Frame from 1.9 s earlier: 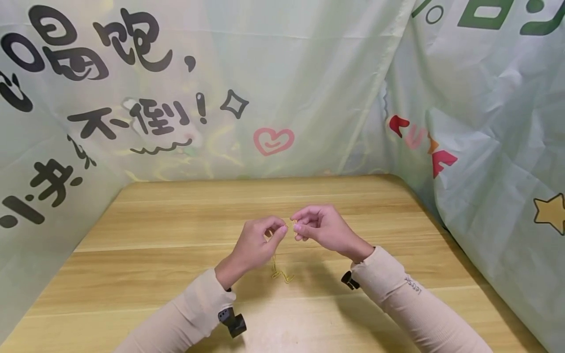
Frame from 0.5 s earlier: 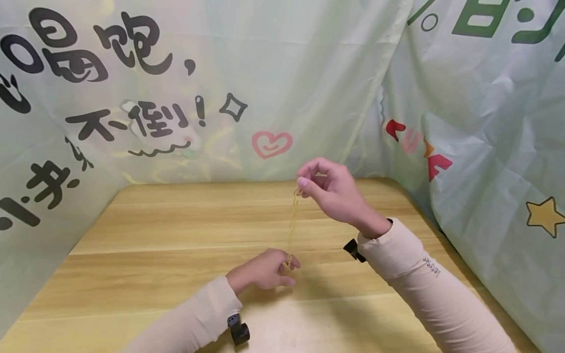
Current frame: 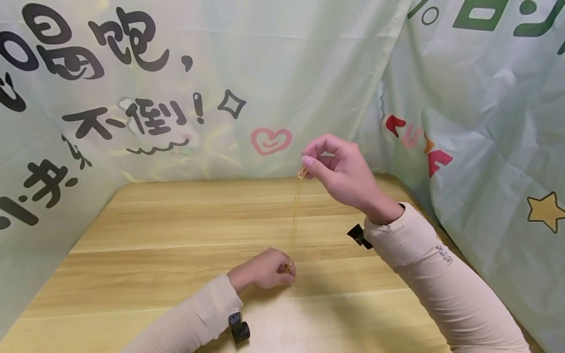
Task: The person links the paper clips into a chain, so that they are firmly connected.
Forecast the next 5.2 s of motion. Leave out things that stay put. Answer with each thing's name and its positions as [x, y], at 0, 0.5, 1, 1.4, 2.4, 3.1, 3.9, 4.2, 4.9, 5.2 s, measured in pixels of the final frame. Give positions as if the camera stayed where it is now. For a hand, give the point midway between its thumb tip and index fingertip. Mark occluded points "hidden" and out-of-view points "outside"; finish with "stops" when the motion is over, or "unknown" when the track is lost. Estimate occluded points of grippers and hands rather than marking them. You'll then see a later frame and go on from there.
yellow paper clip chain: [295, 220] [299, 215] [310, 227] [314, 238] [293, 250] [282, 247] stops
left hand: [298, 282] [297, 280] [282, 262] [272, 250] [278, 233] [281, 229] stops
right hand: [309, 160] [319, 144] [342, 157] [347, 176] [309, 218] [298, 224] [294, 224] [294, 225] [289, 230] [290, 229]

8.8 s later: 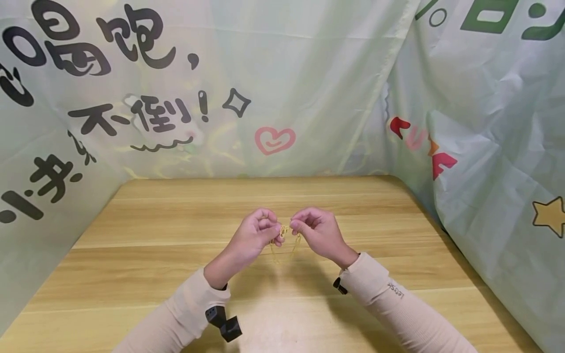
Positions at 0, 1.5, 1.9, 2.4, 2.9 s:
yellow paper clip chain: [283, 243] [284, 248] [284, 239] [287, 226] [283, 255]
left hand: [283, 226] [278, 237] [273, 228] [274, 222] [275, 245]
right hand: [296, 224] [302, 229] [304, 231] [303, 225] [297, 251]

